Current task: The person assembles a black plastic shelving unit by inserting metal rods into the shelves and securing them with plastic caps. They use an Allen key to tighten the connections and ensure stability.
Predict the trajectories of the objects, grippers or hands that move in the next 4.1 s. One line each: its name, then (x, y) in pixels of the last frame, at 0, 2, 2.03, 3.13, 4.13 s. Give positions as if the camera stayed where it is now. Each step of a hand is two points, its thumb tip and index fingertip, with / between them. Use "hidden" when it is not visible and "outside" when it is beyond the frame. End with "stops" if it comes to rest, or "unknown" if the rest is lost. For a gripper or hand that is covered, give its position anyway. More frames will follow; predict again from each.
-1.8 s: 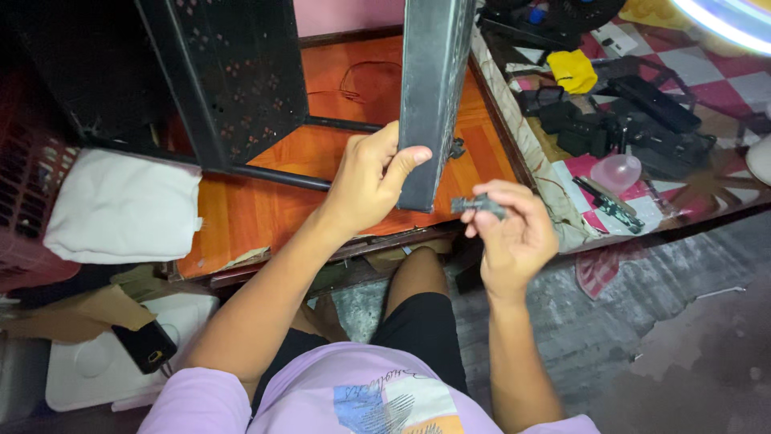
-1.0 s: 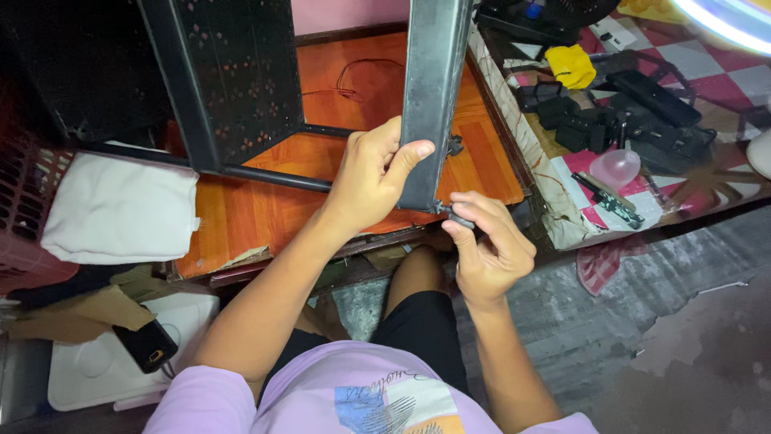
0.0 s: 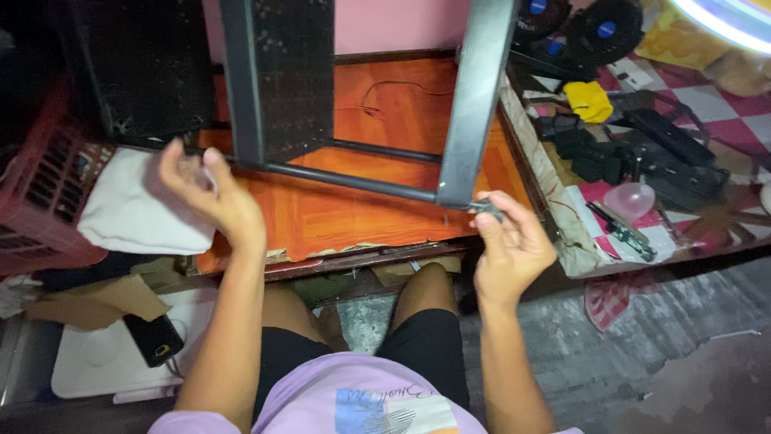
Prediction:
black three-tier shelving cart: (283, 90) (265, 48) (268, 46) (259, 13) (271, 4)
black caster wheel: (488, 210) (511, 56) (512, 56) (524, 2) (537, 3)
right hand: (481, 213)/(497, 196) (535, 48)/(530, 38) (537, 47)/(531, 36) (465, 184)/(455, 170) (440, 178)/(451, 156)

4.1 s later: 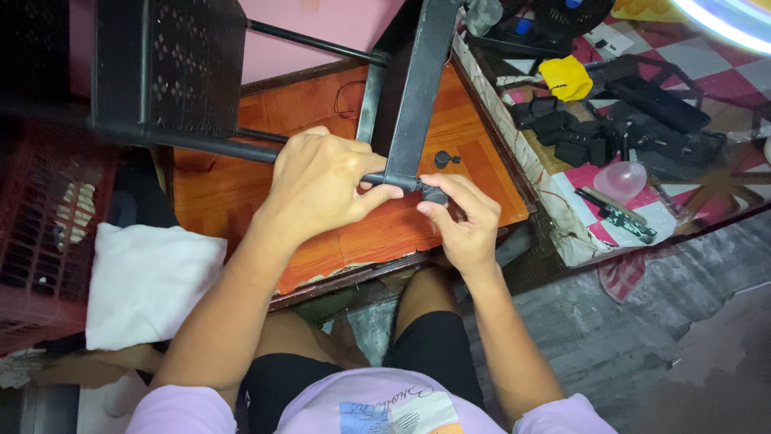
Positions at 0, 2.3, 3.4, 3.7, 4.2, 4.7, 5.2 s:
black three-tier shelving cart: (205, 70) (220, 78) (131, 118) (139, 122) (139, 127) (135, 125) (124, 125)
black caster wheel: (434, 195) (518, 86) (445, 14) hidden hidden hidden hidden
black caster wheel: (443, 159) (443, 159) (432, 165) (392, 215) (364, 241) (359, 247) (372, 252)
right hand: (419, 204)/(427, 180) (452, 14)/(445, 30) (437, 179)/(424, 166) (389, 217)/(397, 195) (357, 246)/(367, 231) (346, 250)/(350, 232) (356, 260)/(365, 233)

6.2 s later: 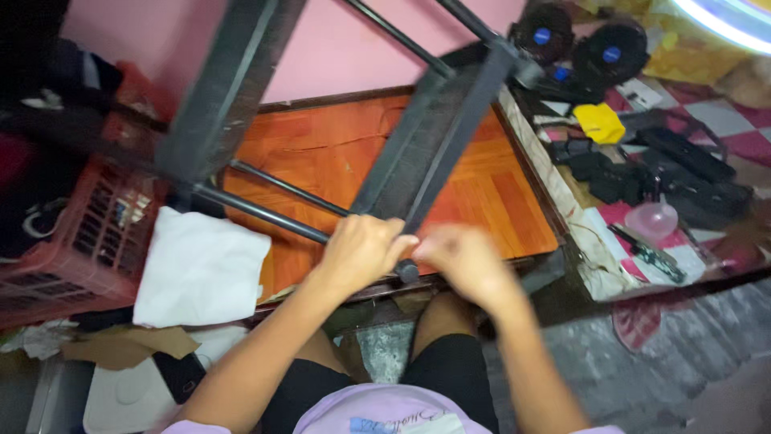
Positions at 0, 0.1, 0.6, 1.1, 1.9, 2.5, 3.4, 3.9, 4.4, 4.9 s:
black three-tier shelving cart: (235, 84) (239, 88) (338, 56) (364, 40) (364, 47) (358, 55) (358, 55) (371, 47) (387, 31) (387, 60)
black caster wheel: (528, 72) (539, 83) hidden hidden (438, 176) (433, 176) (433, 176) (439, 179) (487, 197) (435, 201)
black caster wheel: (407, 271) (406, 276) (398, 296) (284, 210) (299, 196) (293, 198) (293, 198) (297, 202) (310, 218) (264, 183)
left hand: (412, 238)/(390, 239) (415, 246)/(393, 246) (337, 243)/(324, 240) (256, 145)/(236, 106) (280, 140)/(269, 109) (369, 242)/(357, 215) (340, 227)/(341, 215) (276, 143)/(281, 140) (285, 158)/(294, 156) (270, 165)/(276, 158)
right hand: (423, 246)/(424, 233) (480, 175)/(486, 161) (536, 54)/(531, 78) (494, 119)/(474, 138) (463, 114)/(452, 130) (368, 233)/(375, 201) (383, 214)/(386, 196) (475, 97)/(462, 98) (549, 68)/(512, 93) (520, 106)/(492, 116)

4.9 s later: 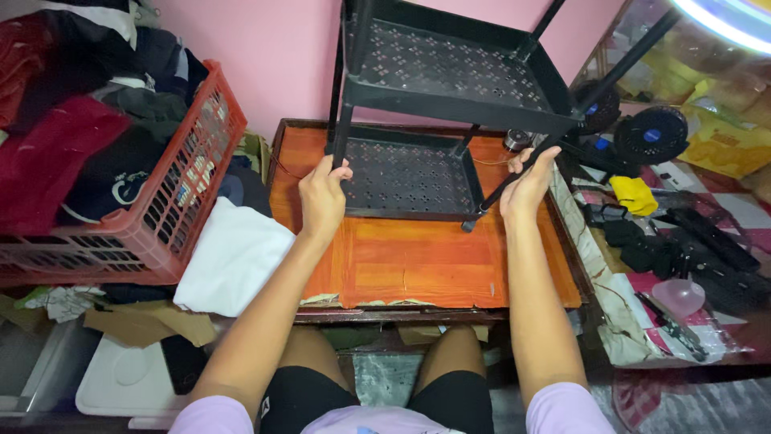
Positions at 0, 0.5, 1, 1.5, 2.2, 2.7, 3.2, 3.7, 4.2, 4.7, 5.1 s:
black three-tier shelving cart: (448, 96) (431, 100) (463, 82) (435, 93) (414, 109) (413, 127) (434, 134) (446, 133) (446, 131) (438, 135) (436, 139)
black caster wheel: (467, 225) (471, 220) (393, 208) (318, 189) hidden hidden hidden hidden hidden hidden hidden
black caster wheel: (325, 183) (289, 140) (247, 91) hidden hidden hidden hidden hidden hidden hidden hidden
black U-shaped handle: hidden hidden hidden hidden hidden (667, 142) (678, 181) (689, 173) (690, 176) (676, 182) (675, 185)
black U-shaped handle: hidden hidden hidden hidden (583, 208) (548, 259) (562, 264) (582, 274) (581, 275) (574, 280) (570, 282)
left hand: (336, 168)/(342, 163) (331, 173)/(337, 172) (346, 121)/(333, 122) (326, 75)/(316, 73) (407, 44)/(407, 30) (620, 188)/(593, 140) (588, 239)/(562, 193) (604, 240)/(576, 191) (601, 249)/(564, 204) (582, 255)/(547, 210) (581, 255)/(545, 212)
right hand: (559, 152)/(532, 158) (544, 145)/(515, 155) (506, 157)/(474, 163) (491, 159)/(480, 151) (435, 197)/(433, 198) (407, 227)/(405, 223) (541, 274)/(526, 278) (619, 227)/(641, 215) (611, 238)/(633, 234) (596, 247)/(625, 250) (593, 248)/(624, 251)

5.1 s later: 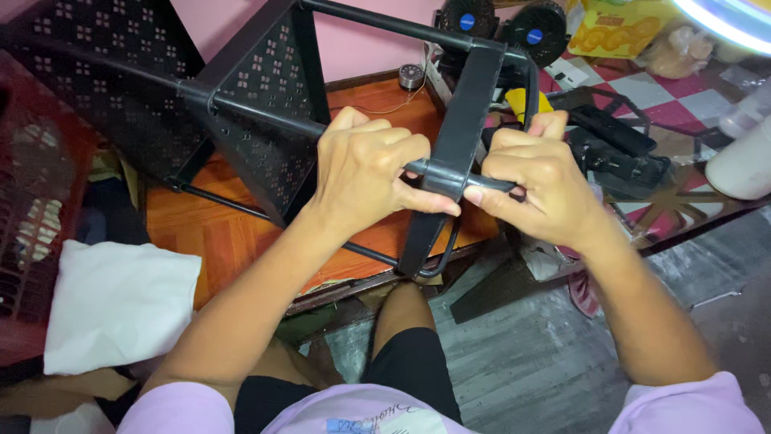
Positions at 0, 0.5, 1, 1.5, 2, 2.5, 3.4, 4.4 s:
black three-tier shelving cart: (259, 115) (256, 116) (251, 116) (261, 110) (270, 99) (263, 100) hidden (247, 140)
black U-shaped handle: (531, 106) (532, 102) (541, 124) (537, 130) (520, 146) (508, 153) (527, 268) (195, 233)
black U-shaped handle: (451, 244) (447, 246) (439, 257) (452, 242) (455, 242) (450, 247) hidden (406, 259)
left hand: (455, 210)/(408, 171) (465, 202)/(425, 162) (452, 199)/(410, 162) (462, 211)/(420, 162) (523, 106)/(474, 44) (491, 95)/(472, 45) unknown
right hand: (467, 199)/(499, 193) (467, 190)/(493, 186) (478, 199)/(515, 194) (544, 35)/(528, 63) (523, 52)/(525, 87) (523, 57)/(520, 94) (522, 193)/(516, 212) (209, 281)/(204, 263)

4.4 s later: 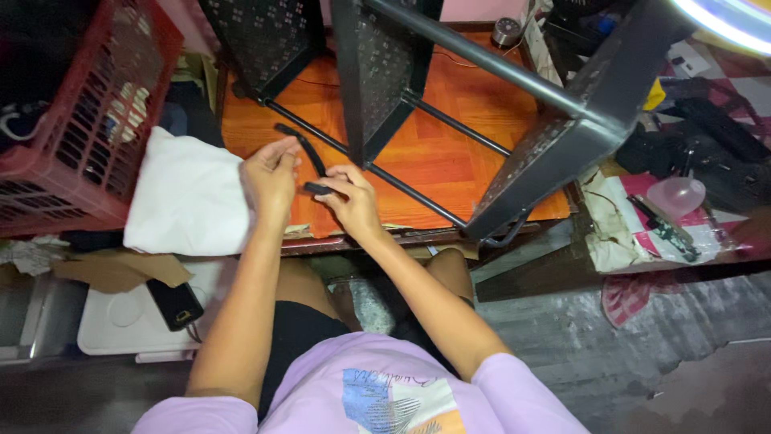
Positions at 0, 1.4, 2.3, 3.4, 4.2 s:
black three-tier shelving cart: (385, 72) (421, 85) (414, 97) (406, 87) (406, 87)
black U-shaped handle: (310, 151) (336, 156) stops
black U-shaped handle: (512, 231) (576, 207) (602, 244) (313, 184) (328, 179)
left hand: (294, 152)/(295, 141) (543, 206)/(543, 137) (516, 225)/(516, 172) (329, 229)/(333, 217) (446, 182)/(458, 172)
right hand: (319, 197)/(321, 179) (504, 249)/(520, 240) (527, 267)/(541, 269) (341, 249)/(326, 237) (578, 240)/(603, 232)

